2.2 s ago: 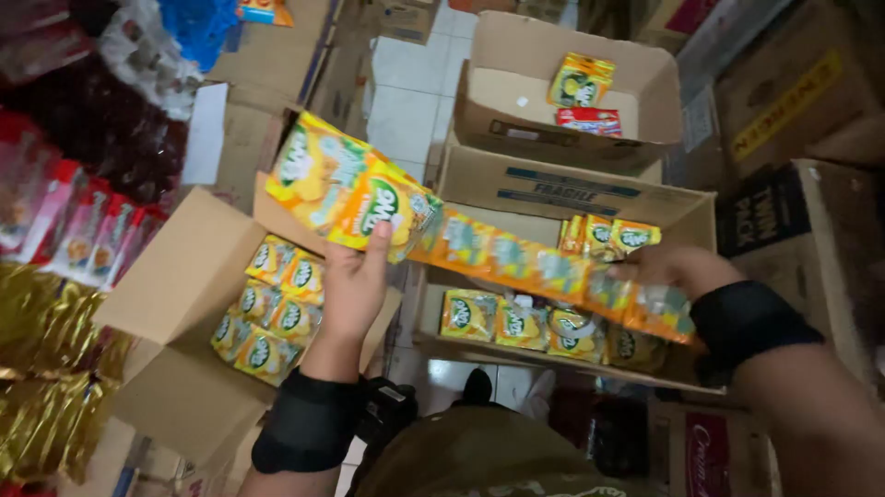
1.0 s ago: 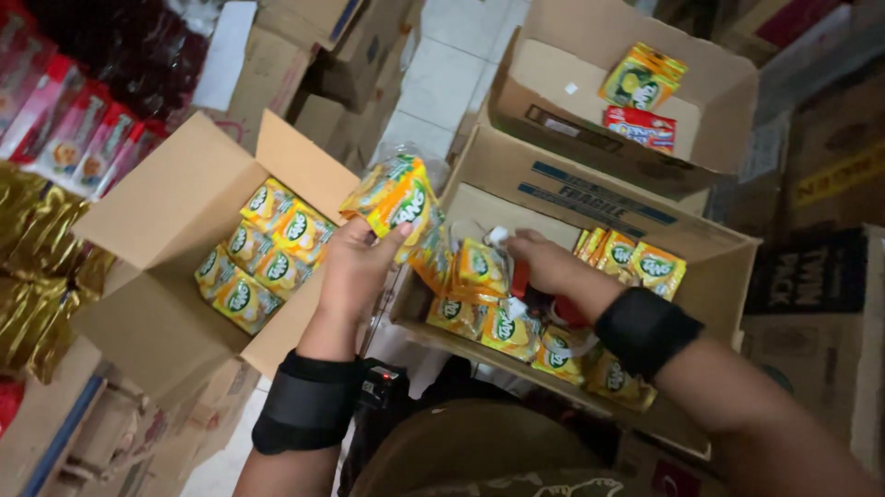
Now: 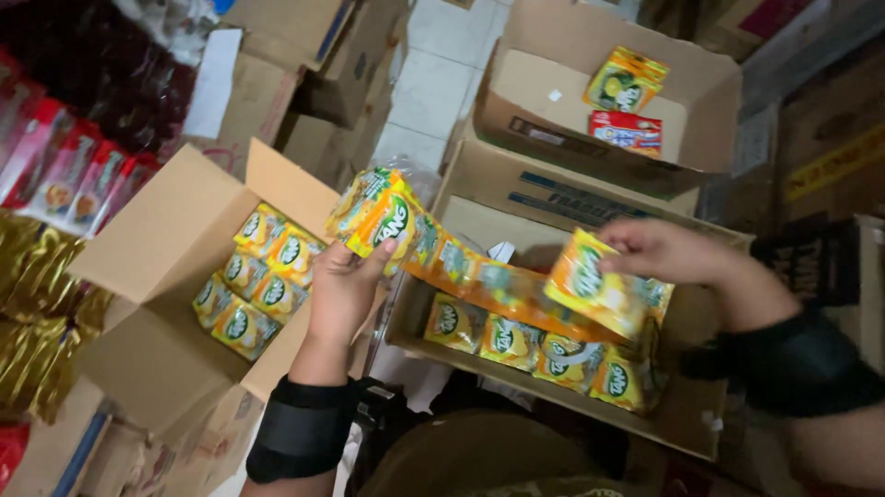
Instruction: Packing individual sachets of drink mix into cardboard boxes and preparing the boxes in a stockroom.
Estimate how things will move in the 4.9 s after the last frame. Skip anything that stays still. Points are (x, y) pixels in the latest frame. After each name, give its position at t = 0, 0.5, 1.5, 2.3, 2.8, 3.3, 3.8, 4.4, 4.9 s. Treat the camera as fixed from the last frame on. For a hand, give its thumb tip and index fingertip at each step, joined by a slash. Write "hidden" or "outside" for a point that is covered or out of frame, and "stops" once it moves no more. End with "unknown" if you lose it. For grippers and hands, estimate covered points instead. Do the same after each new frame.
strip of yellow Tang sachets: (442, 255) (445, 260) (451, 239) (455, 252) (461, 232) (529, 318) (469, 240) (471, 245) (362, 352)
left hand: (391, 245)/(389, 227) (421, 253)/(421, 230) (443, 265)/(448, 241) (458, 268)/(444, 221) (450, 276)/(456, 258) (481, 327)/(528, 314) (485, 267)/(446, 219) (470, 280)/(463, 236) (306, 382)/(325, 318)
right hand: (603, 267)/(590, 262) (515, 298)/(497, 277) (528, 247)/(501, 227) (491, 272)/(484, 217) (484, 273)/(470, 259) (529, 250)/(518, 219) (490, 238)/(484, 207) (512, 237)/(494, 210) (498, 207)/(494, 211)

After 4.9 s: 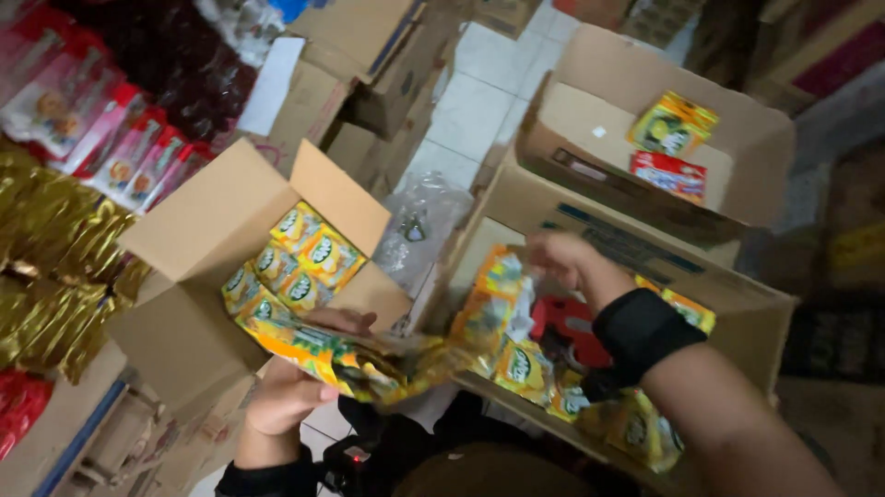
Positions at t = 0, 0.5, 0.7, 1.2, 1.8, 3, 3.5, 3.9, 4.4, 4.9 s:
strip of yellow Tang sachets: (380, 366) (385, 359) (395, 358) (378, 334) (367, 300) (412, 300) (446, 329) (439, 296) (383, 254) (376, 251)
left hand: (332, 390)/(356, 329) (317, 376)/(330, 323) (320, 369)/(332, 314) (352, 356)/(367, 304) (368, 323)/(374, 283) (401, 297)/(412, 279) (446, 330)/(462, 270) (452, 311)/(455, 263) (374, 262)/(378, 222) (370, 255)/(369, 222)
right hand: (529, 239)/(524, 243) (526, 300)/(522, 272) (533, 292)/(538, 286) (454, 366)/(433, 355) (456, 357)/(462, 329) (484, 326)/(479, 298) (495, 303)/(504, 247) (466, 318)/(498, 233) (502, 290)/(495, 268) (452, 327)/(456, 304)

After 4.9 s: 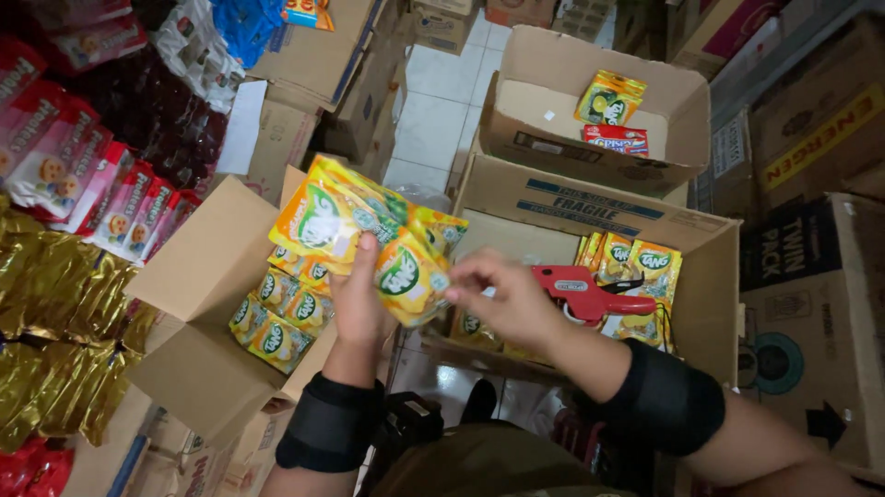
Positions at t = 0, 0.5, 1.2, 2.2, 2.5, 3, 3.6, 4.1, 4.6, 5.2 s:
strip of yellow Tang sachets: (371, 237) (395, 236) (353, 279) (316, 306) (318, 305) (310, 289) (317, 278) (312, 284) (305, 292) (305, 292)
red price label gun: (581, 293) (581, 293) (581, 293) (581, 293) (581, 293) (581, 293) (581, 293) (581, 293) (668, 253) (662, 257)
left hand: (367, 238)/(360, 214) (369, 248)/(381, 218) (305, 337)/(268, 261) (317, 309)/(313, 307) (307, 334)/(295, 334) (321, 335)/(320, 332) (331, 295)/(328, 287) (369, 275)/(373, 259) (588, 308)/(591, 297) (635, 328)/(626, 327)
right hand: (453, 294)/(453, 274) (466, 296)/(474, 213) (371, 269)/(375, 226) (348, 332)/(330, 300) (340, 328)/(344, 312) (339, 306)/(336, 287) (336, 299)/(338, 260) (458, 290)/(462, 263) (669, 386)/(673, 346) (653, 356)/(689, 302)

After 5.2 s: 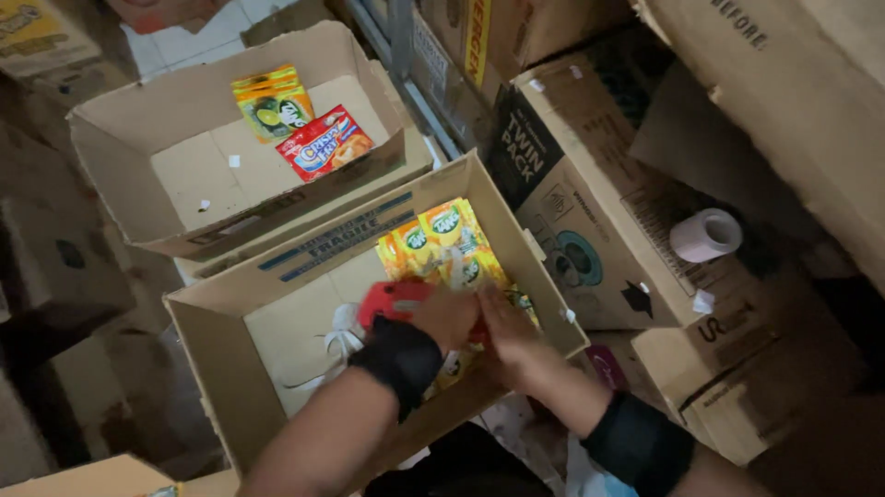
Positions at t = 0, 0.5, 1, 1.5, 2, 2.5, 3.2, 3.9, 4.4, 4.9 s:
red price label gun: (415, 306) (463, 294) (517, 309) (527, 300) (561, 273) (564, 275) (500, 295) (472, 267) (486, 241) (488, 277)
strip of yellow Tang sachets: (459, 346) (459, 346) (468, 333) (430, 310) (409, 270) (437, 296) (428, 274) (392, 328) (401, 300) (341, 323)
left hand: (473, 312)/(467, 312) (392, 299)/(388, 287) (458, 337)/(448, 329) (429, 303)/(451, 265) (419, 243)/(409, 242) (403, 253)/(400, 255) (408, 235)/(394, 230) (389, 284)/(379, 269) (413, 313)/(431, 308) (328, 316)/(319, 279)
right hand: (493, 347)/(483, 289) (497, 333)/(504, 313) (520, 356)/(529, 324) (524, 351)/(532, 327) (544, 329)/(552, 298) (551, 336)/(557, 307) (517, 356)/(528, 307) (502, 340)/(482, 281) (505, 335)/(470, 279) (498, 343)/(494, 321)

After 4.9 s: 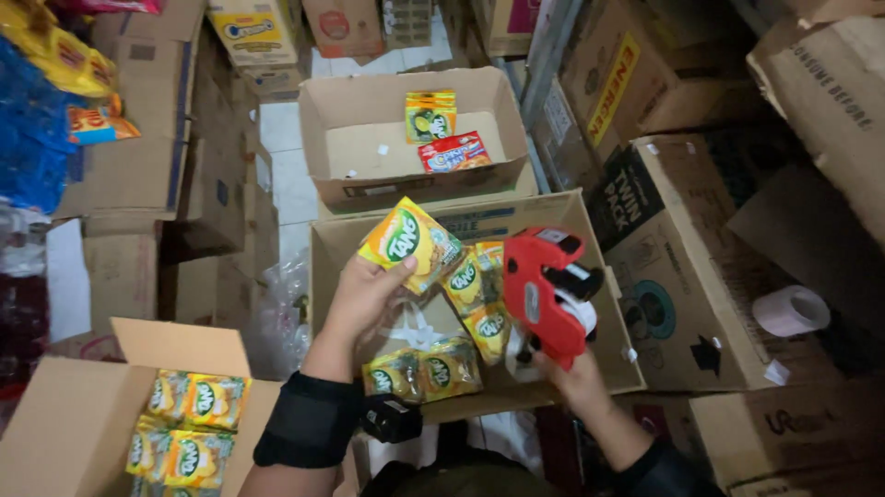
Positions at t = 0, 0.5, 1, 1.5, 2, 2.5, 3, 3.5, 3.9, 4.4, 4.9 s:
red price label gun: (548, 293) (517, 342) (579, 309) (485, 278) (508, 253) (526, 306) (488, 324) (551, 293) (514, 280) (550, 280) (520, 323)
strip of yellow Tang sachets: (431, 260) (446, 275) (435, 267) (419, 292) (420, 284) (391, 266) (415, 259) (434, 288) (428, 293) (433, 292) (396, 272)
left hand: (416, 261)/(415, 235) (417, 260)/(431, 241) (439, 279)/(426, 236) (417, 285)/(430, 278) (410, 297)/(413, 313) (357, 260)/(366, 235) (396, 263)/(413, 247) (445, 311)/(437, 262) (454, 314)/(457, 273) (422, 305)/(434, 310) (372, 273)/(368, 239)
right hand: (540, 354)/(541, 335) (525, 384)/(533, 349) (554, 380)/(557, 354) (505, 356)/(489, 297) (517, 336)/(508, 280) (534, 372)/(534, 345) (513, 379)/(518, 339) (528, 364)/(527, 330) (517, 356)/(507, 318) (522, 345)/(523, 327) (539, 379)/(550, 336)

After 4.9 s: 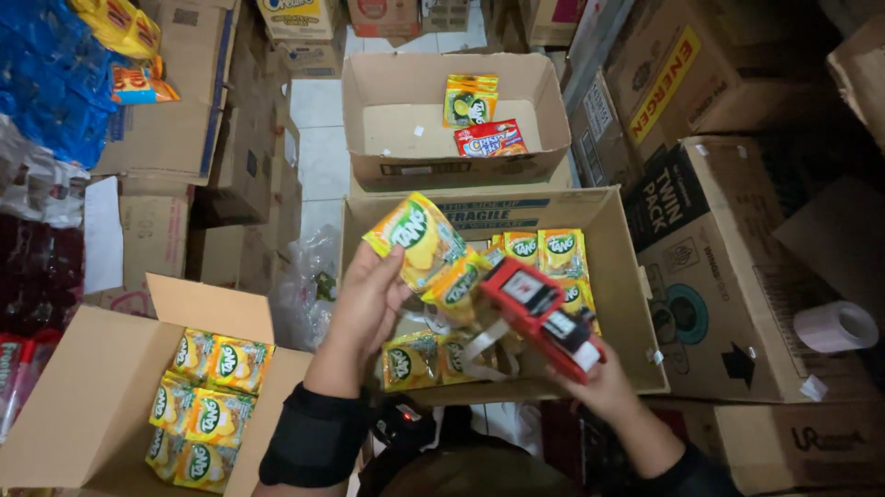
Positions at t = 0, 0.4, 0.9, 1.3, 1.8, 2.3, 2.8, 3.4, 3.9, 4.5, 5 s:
red price label gun: (542, 316) (538, 315) (562, 293) (533, 289) (584, 240) (568, 287) (533, 323) (544, 293) (525, 277) (557, 247) (573, 238)
strip of yellow Tang sachets: (429, 253) (451, 251) (455, 271) (452, 274) (469, 275) (402, 253) (439, 260) (440, 266) (435, 284) (454, 271) (460, 279)
left hand: (406, 252)/(402, 219) (429, 256)/(438, 232) (468, 284)/(447, 240) (472, 284)/(461, 250) (469, 310)/(476, 320) (386, 254)/(384, 231) (424, 262)/(433, 243) (453, 283)/(447, 242) (461, 292)/(466, 258) (464, 302)/(470, 293) (488, 344)/(494, 326)
right hand: (559, 373)/(572, 332) (539, 371)/(545, 337) (552, 354)/(556, 322) (532, 356)/(524, 316) (547, 309)/(554, 265) (559, 343)/(566, 315) (542, 372)/(546, 339) (542, 356)/(546, 325) (532, 344)/(522, 309) (548, 322)/(540, 277) (555, 315)/(541, 276)

